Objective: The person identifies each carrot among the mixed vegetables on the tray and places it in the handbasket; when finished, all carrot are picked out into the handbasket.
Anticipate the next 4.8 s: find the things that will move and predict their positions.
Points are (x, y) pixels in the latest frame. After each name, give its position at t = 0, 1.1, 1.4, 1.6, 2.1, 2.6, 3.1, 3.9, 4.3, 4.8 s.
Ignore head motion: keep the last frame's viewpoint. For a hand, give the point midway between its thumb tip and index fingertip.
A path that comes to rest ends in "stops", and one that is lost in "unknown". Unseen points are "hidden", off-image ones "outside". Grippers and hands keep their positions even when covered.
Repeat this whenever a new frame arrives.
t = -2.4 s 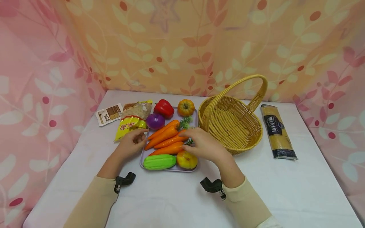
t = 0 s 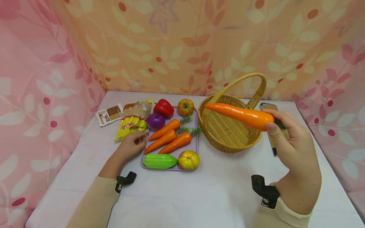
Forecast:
orange carrot with green top: (244, 116) (244, 112) (233, 113) (230, 115) (229, 118) stops
right hand: (266, 118) (255, 113) (242, 115) (239, 118) (237, 123) (242, 114) (237, 110) (186, 135) (183, 139) (185, 139)

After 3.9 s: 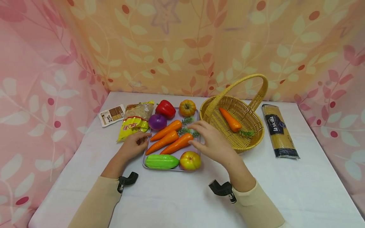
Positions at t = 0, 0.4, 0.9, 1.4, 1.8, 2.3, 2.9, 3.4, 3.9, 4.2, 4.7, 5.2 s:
orange carrot with green top: (179, 144) (179, 144) (178, 145) (177, 140) (182, 134) (208, 123) (274, 105) (282, 110) (248, 113) (239, 115) (233, 118) (230, 124)
right hand: (188, 136) (185, 139) (187, 140) (188, 136) (195, 131) (228, 122) (288, 116) (296, 122) (257, 120) (246, 120) (244, 119) (237, 111)

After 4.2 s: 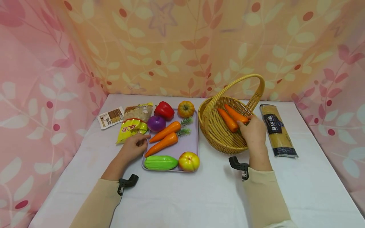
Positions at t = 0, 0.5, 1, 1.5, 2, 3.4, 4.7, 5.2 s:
orange carrot with green top: (236, 115) (230, 117) (227, 124) stops
orange carrot with green top: (163, 144) (163, 144) (163, 144) (163, 144) (163, 144) (167, 141) (267, 109) (277, 111)
right hand: (244, 120) (242, 118) (234, 111) (216, 120) (181, 125) (175, 140) (287, 119) (293, 120)

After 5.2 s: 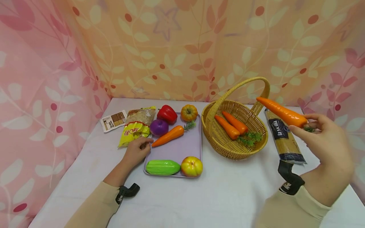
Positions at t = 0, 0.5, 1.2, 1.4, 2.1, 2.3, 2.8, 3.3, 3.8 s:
orange carrot with green top: (283, 113) (256, 120) (239, 122) (231, 125) stops
right hand: (300, 123) (267, 126) (247, 130) (240, 131) (245, 116) (245, 112) (222, 120) (183, 130) (180, 133)

